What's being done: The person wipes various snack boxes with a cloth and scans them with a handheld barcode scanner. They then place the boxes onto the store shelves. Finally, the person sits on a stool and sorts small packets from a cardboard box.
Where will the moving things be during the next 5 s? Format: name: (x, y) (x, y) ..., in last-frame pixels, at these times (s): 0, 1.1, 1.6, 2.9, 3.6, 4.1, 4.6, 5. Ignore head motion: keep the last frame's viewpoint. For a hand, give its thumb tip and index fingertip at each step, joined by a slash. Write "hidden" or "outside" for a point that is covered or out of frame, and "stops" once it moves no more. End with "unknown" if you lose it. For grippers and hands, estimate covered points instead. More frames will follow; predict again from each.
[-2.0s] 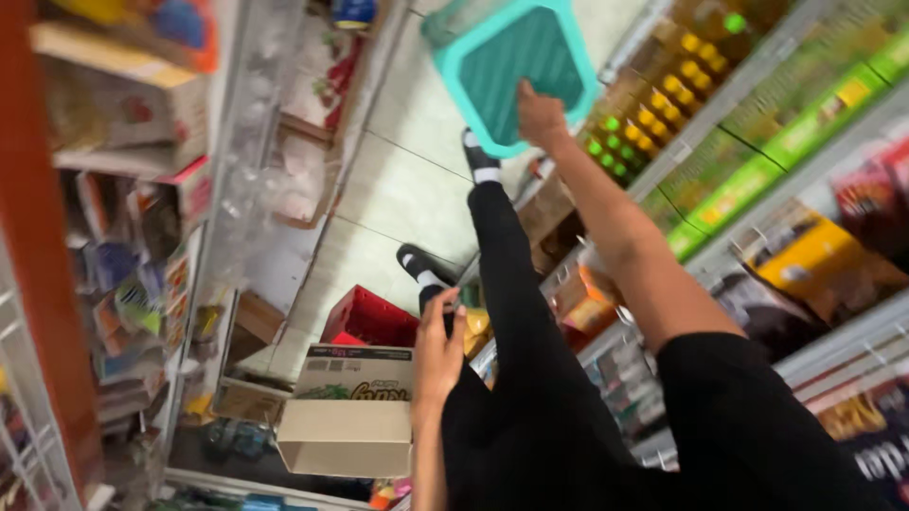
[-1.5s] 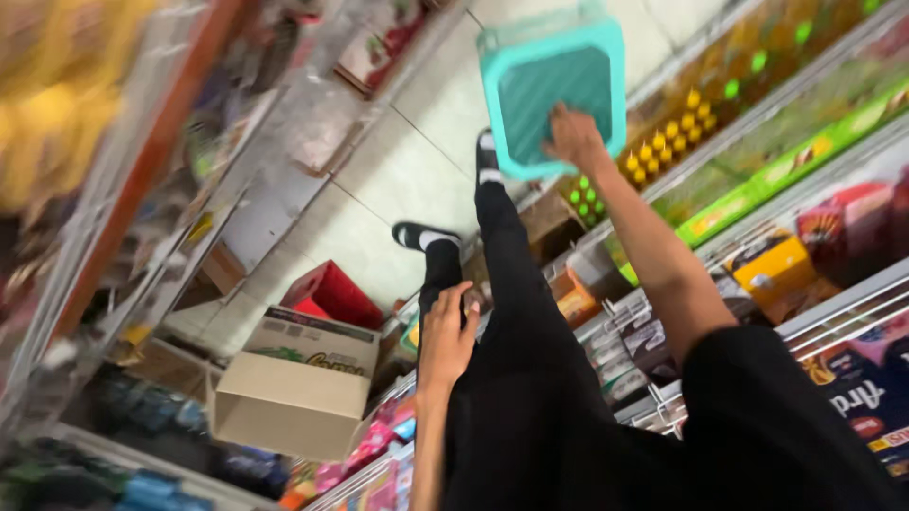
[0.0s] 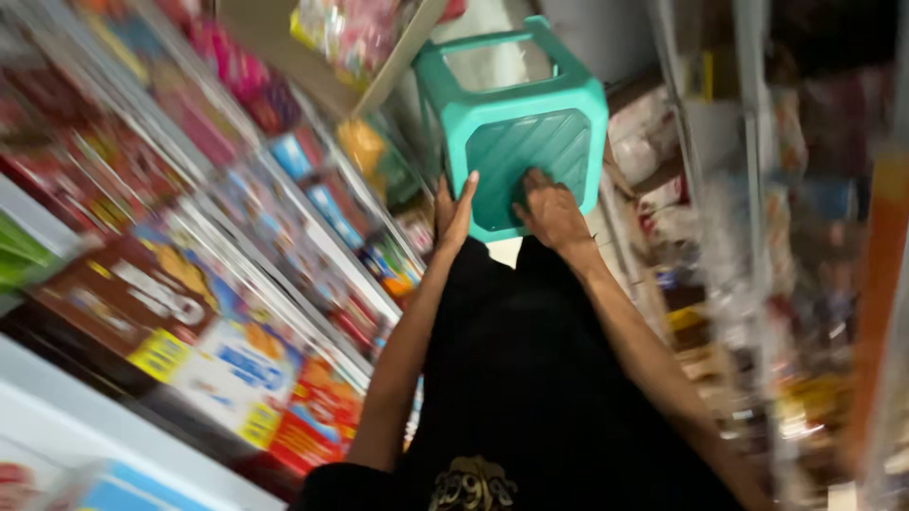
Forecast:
teal plastic stool: (520, 149) (468, 105) (481, 128) (446, 132) stops
left hand: (472, 174)/(458, 171) (461, 197)/(455, 189) (453, 223)/(456, 215) (478, 174)/(487, 158) (526, 168)/(529, 152) (541, 148)/(543, 129) (504, 70)/(508, 64) (351, 55)/(336, 79)
right hand: (515, 207)/(524, 178) (471, 145)/(475, 125) (478, 170)/(485, 146) (578, 167)/(568, 160) (675, 135)/(662, 130) (669, 109)/(654, 106) (643, 87)/(623, 84) outside

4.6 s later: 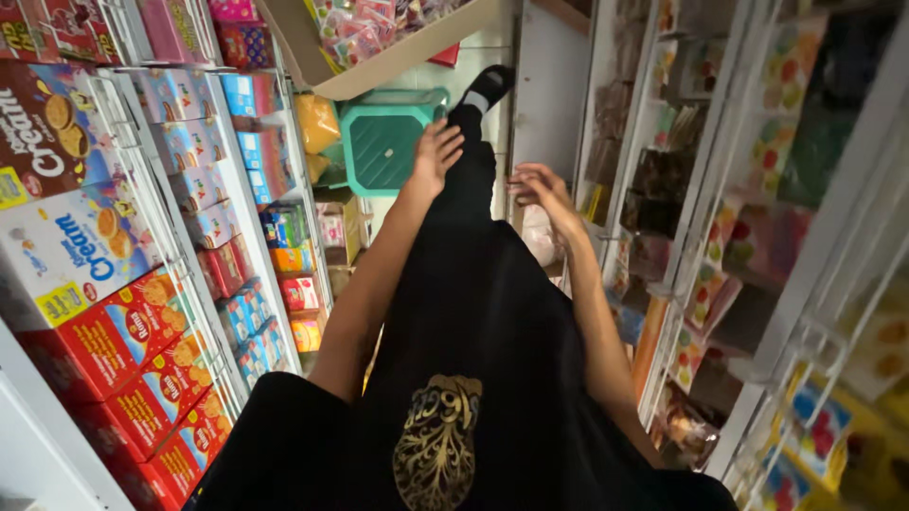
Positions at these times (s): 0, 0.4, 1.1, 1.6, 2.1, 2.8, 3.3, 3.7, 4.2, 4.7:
large open cardboard box of packets: (381, 37) (381, 37) outside outside outside outside outside stops
left hand: (438, 112)/(447, 111) (327, 36)/(306, 47) (303, 38)/outside (265, 3)/(258, 3) outside (428, 74)/(451, 61) (464, 99)/(488, 84) (492, 151)/(512, 150) outside outside
right hand: (526, 173)/(516, 166) (547, 65)/(537, 69) outside (493, 10)/outside (497, 8)/outside (456, 71)/(475, 60) (477, 162)/(492, 152) (479, 174)/(487, 165) (714, 86)/(749, 98) (722, 76)/(750, 96)

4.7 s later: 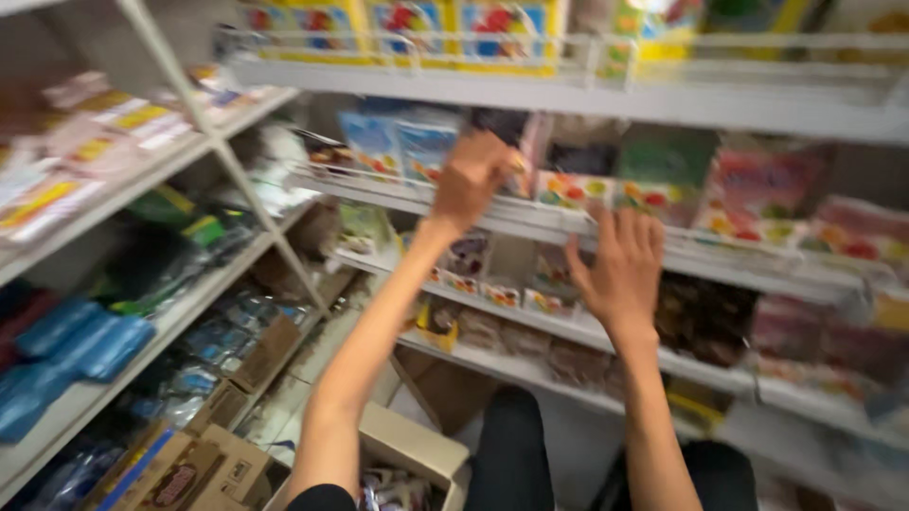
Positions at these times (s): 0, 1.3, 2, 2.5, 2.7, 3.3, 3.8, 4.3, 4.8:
brown Nutrijell display carton: (504, 150) (456, 486) outside outside outside outside outside (687, 422) (646, 444)
brown Nutrijell sachet: hidden hidden hidden hidden hidden outside outside (582, 404) (543, 408)
left hand: (515, 168)/(505, 164) outside (359, 497)/(349, 483) outside outside outside outside (581, 391)/(581, 400) (520, 380)/(540, 373)
right hand: (570, 238)/(596, 213) outside/(498, 497) outside outside outside outside outside (712, 468)/(693, 433) (660, 482)/(651, 446)

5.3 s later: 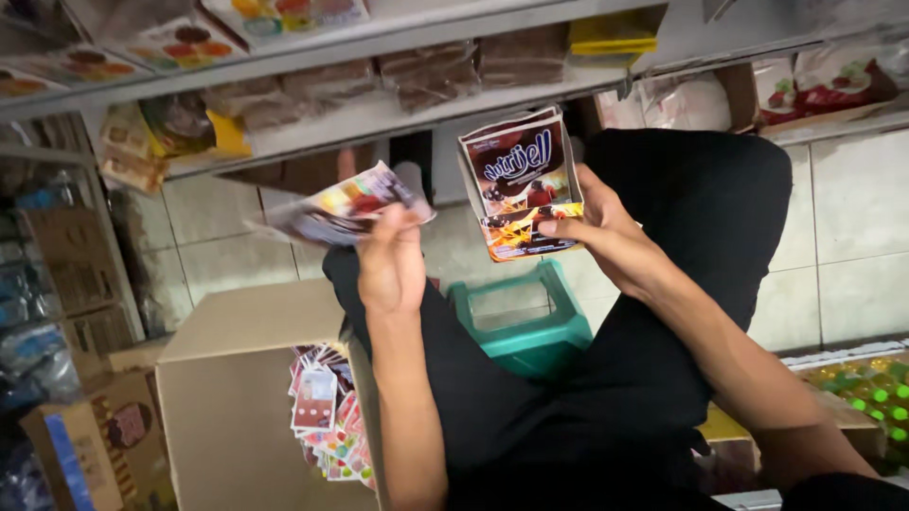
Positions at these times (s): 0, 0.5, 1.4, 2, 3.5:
brown Nutrijell display carton: (523, 186) (527, 203) (561, 237) (588, 220) (591, 230)
brown Nutrijell sachet: (345, 209) (360, 203) (464, 191) (505, 194) (571, 222)
left hand: (398, 215)/(348, 164) (373, 223)/(367, 204) (466, 194)/(450, 171) (495, 207)/(496, 193) (537, 234)/(535, 188)
right hand: (542, 232)/(539, 176) (568, 234)/(553, 178) (579, 235)/(574, 201) (611, 223)/(604, 191) (621, 229)/(611, 191)

